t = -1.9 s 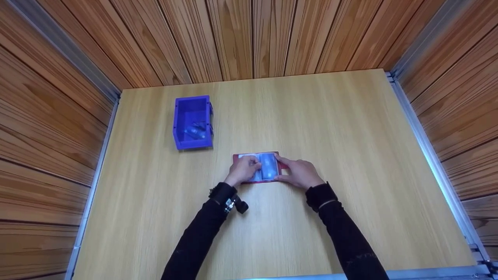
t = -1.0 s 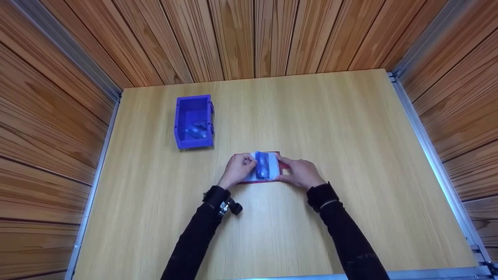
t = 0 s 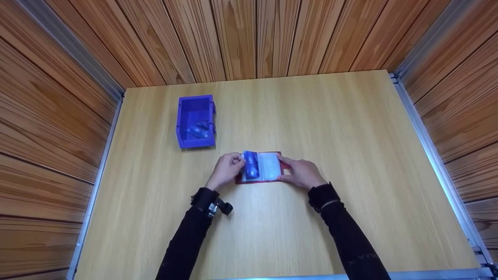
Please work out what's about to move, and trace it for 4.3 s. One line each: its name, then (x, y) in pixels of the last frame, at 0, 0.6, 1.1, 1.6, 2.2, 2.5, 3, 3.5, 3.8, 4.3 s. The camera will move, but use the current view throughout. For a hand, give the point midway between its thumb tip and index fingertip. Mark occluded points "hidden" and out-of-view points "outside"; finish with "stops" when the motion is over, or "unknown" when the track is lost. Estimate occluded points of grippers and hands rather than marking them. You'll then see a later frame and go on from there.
blue card: (251, 165) (228, 139) (200, 124) (194, 123) (194, 129) (197, 132) stops
left hand: (248, 164) (224, 141) (200, 127) (192, 127) (193, 131) (196, 137) (195, 140) (196, 139) (202, 135) (247, 156)

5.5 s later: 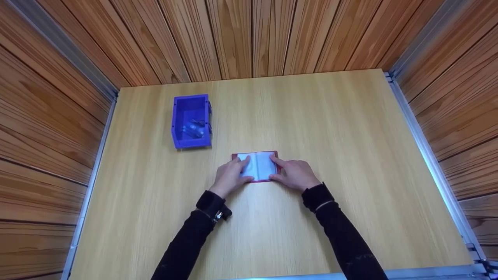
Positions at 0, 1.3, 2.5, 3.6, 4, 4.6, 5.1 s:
left hand: (255, 168) (267, 171) (250, 168) (248, 169) (248, 169) (260, 167) (261, 165)

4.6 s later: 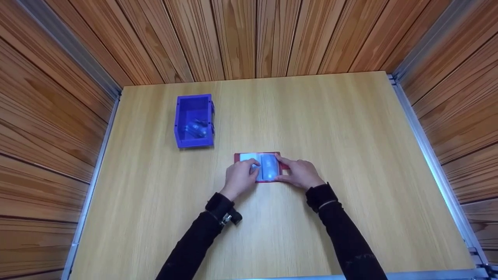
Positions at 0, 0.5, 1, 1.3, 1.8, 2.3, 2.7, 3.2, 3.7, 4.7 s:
blue card: (269, 167) (269, 167) (269, 167) (269, 167) (269, 166) (265, 166) (259, 165) (250, 162) (235, 149) (191, 125)
left hand: (262, 168) (264, 165) (266, 167) (266, 167) (265, 167) (262, 166) (255, 165) (246, 161) (230, 151) (189, 130)

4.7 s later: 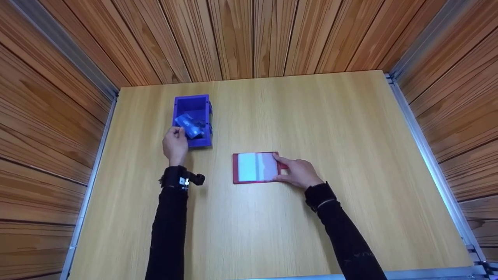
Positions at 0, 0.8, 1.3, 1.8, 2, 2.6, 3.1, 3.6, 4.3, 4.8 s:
left hand: (187, 131) (192, 135) (192, 137) (193, 136) (195, 128) (257, 165) (257, 171) (257, 171) (261, 166) (258, 166)
right hand: (278, 168) (277, 168) (277, 168) (277, 168) (277, 168) (278, 168) (278, 168) (277, 168) (267, 169) (272, 168)

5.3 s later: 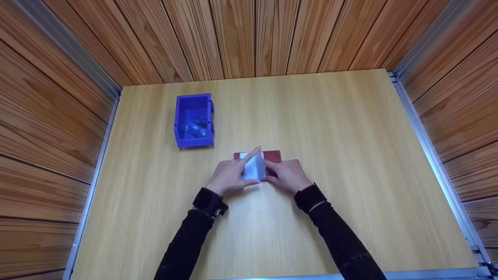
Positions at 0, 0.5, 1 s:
left hand: (263, 166) (253, 168) (248, 167)

